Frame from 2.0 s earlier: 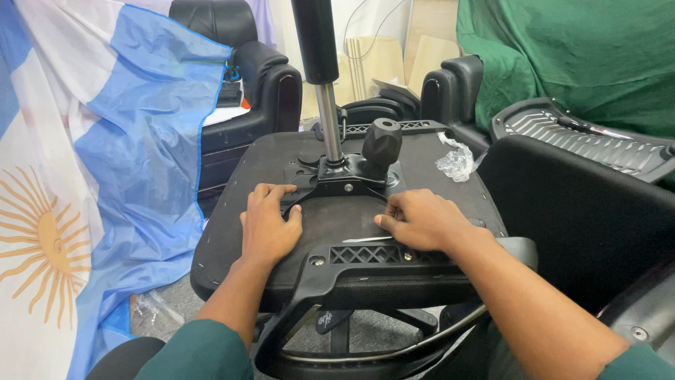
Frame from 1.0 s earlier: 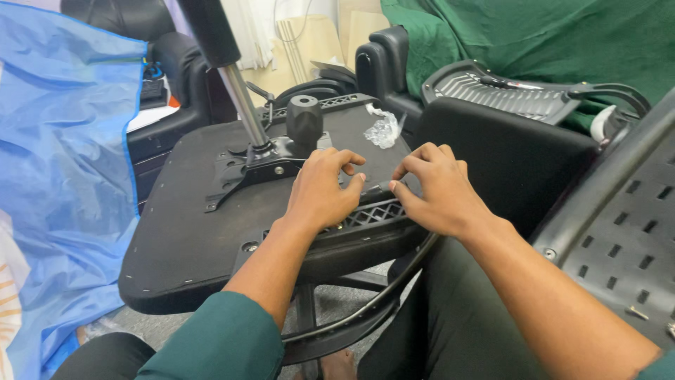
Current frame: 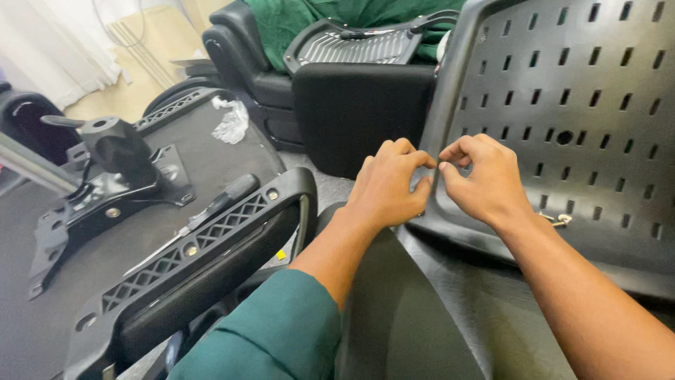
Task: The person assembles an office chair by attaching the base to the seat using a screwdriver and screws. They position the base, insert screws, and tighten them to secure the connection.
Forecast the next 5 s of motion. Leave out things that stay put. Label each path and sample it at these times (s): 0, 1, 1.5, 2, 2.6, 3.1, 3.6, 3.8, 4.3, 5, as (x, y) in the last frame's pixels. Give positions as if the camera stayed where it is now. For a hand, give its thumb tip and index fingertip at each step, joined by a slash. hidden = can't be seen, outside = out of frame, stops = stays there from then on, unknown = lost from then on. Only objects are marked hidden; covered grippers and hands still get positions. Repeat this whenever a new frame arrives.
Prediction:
silver screw: hidden (555, 217) (562, 202) (552, 197) (528, 187) (458, 166) (386, 146) (353, 145) (258, 142) (204, 191)
silver screw: (501, 209) (501, 209) (501, 209) (491, 203) (478, 194) (423, 182) hidden hidden hidden hidden
left hand: (427, 183)/(433, 167) (480, 206)/(477, 196) (474, 205)/(471, 195) (479, 208)/(478, 199) (478, 203)/(472, 200) (439, 173)/(425, 172) (361, 139)/(370, 134) (321, 120)/(334, 117) (170, 164)/(174, 174) (182, 204)/(177, 213)
right hand: (446, 167)/(448, 159) (562, 212)/(568, 209) (559, 208)/(561, 199) (539, 206)/(548, 197) (526, 191)/(530, 182) (463, 168)/(460, 160) (388, 149)/(389, 141) (355, 147)/(350, 138) (257, 148)/(261, 137) (207, 196)/(209, 186)

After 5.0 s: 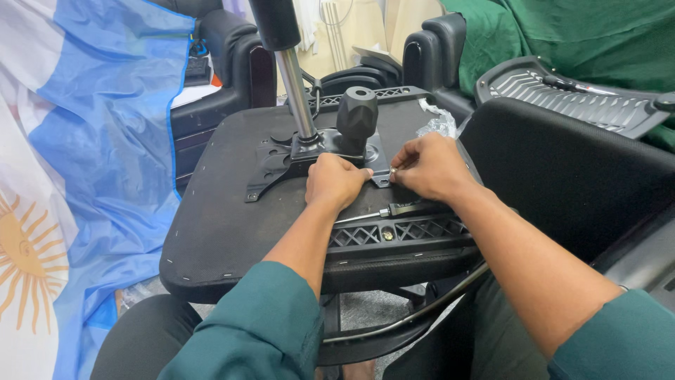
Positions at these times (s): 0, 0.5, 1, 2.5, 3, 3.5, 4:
silver screw: (392, 171) (393, 170) (397, 168) (405, 197) (399, 207) (398, 202) (379, 198)
black chair seat with armrests: (301, 201) (300, 199) (300, 198) (366, 206) (371, 200) stops
chair base with gas cylinder and mounting plate: (314, 148) (314, 148) (311, 147) (330, 147) (333, 144) stops
left hand: (371, 173)/(360, 178) (375, 172)/(363, 175) (374, 173)/(362, 174) (364, 191)/(352, 190) stops
right hand: (394, 176)/(397, 168) (396, 176)/(399, 166) (399, 176)/(401, 171) (406, 192)/(406, 192) (403, 198)/(395, 183) (401, 191)/(393, 183) (383, 198)/(381, 192)

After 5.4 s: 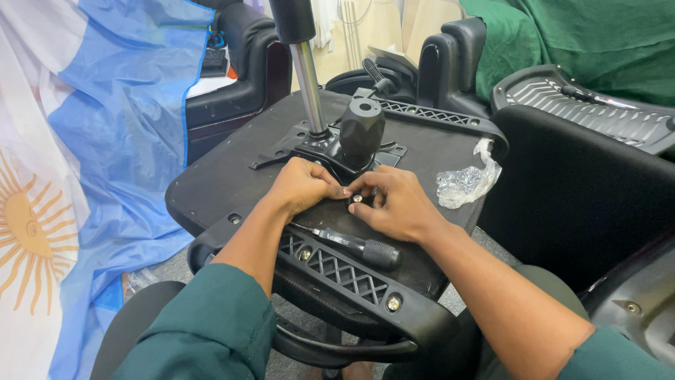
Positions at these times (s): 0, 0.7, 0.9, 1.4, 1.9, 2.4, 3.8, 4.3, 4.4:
black-handled screwdriver: (342, 241) (339, 238) (359, 210) (395, 146) (375, 125) (360, 131) (353, 133) (363, 132) (366, 133)
left hand: (342, 194)/(338, 192) (325, 167)/(334, 174) (293, 144)/(301, 137) (340, 183)/(354, 178) (366, 212)/(359, 201) (366, 209)/(362, 197) (359, 209)/(361, 202) (364, 210)/(360, 200) (366, 209)/(362, 200)
right hand: (353, 209)/(352, 192) (356, 261)/(358, 237) (382, 219)/(383, 203) (398, 123)/(408, 66) (380, 102)/(386, 43) (349, 112)/(343, 66) (340, 106)/(349, 91) (351, 103)/(379, 93) (357, 103)/(385, 95)

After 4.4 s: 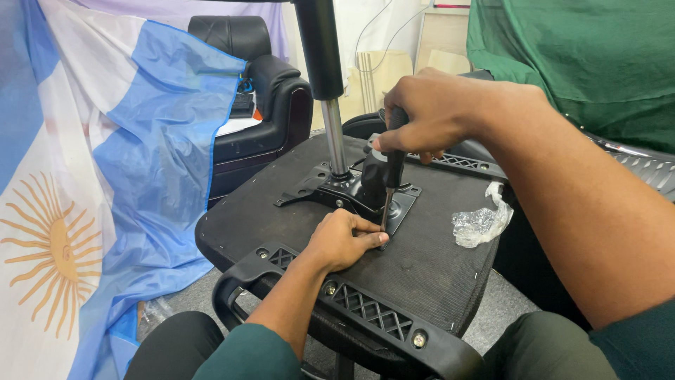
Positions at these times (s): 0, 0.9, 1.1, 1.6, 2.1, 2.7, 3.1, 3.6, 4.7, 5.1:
right hand: (384, 145)/(410, 137) (392, 143)/(403, 138) (384, 148)/(395, 138) (377, 155)/(395, 143) (379, 157)/(386, 137) (389, 157)/(396, 136) (373, 156)/(399, 143) (374, 155)/(399, 147) (381, 159)/(392, 143) (369, 156)/(396, 148)

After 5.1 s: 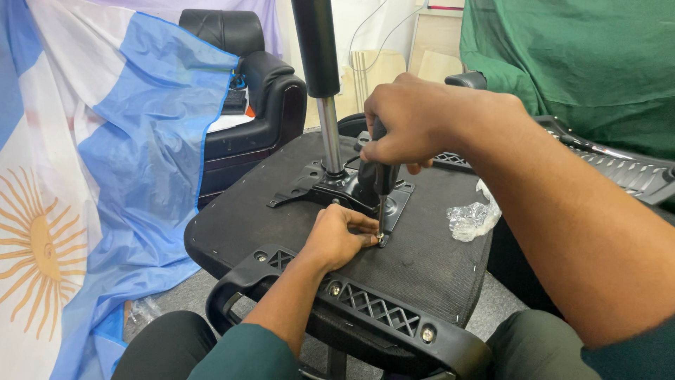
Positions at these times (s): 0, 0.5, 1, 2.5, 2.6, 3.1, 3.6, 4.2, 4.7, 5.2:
left hand: (375, 242)/(379, 226) (381, 246)/(378, 227) (371, 225)/(361, 227) (372, 236)/(364, 233) (371, 238)/(364, 235) (365, 233)/(363, 224) (385, 243)/(374, 234) stops
right hand: (366, 155)/(393, 147) (376, 155)/(396, 163) (375, 153)/(394, 151) (367, 146)/(387, 152) (368, 142)/(384, 148) (375, 141)/(390, 153) (366, 139)/(402, 150) (371, 140)/(418, 154) (368, 139)/(413, 152) (375, 147)/(391, 144)

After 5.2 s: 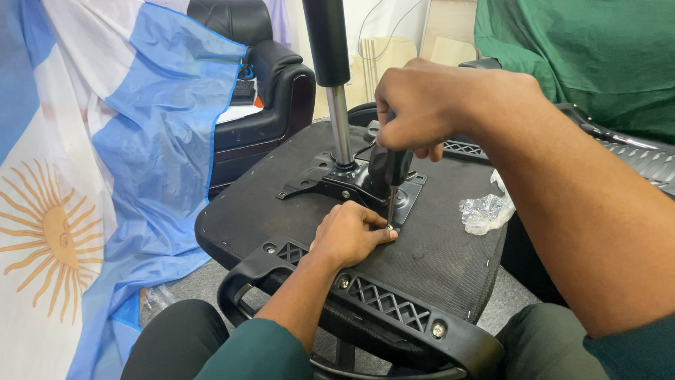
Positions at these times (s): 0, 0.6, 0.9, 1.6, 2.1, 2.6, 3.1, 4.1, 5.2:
right hand: (385, 139)/(401, 136) (380, 130)/(422, 136) (380, 132)/(423, 142) (393, 142)/(411, 137) (379, 138)/(415, 142) (392, 148)/(401, 142) (379, 139)/(412, 141) (389, 148)/(404, 135) (381, 146)/(399, 136)

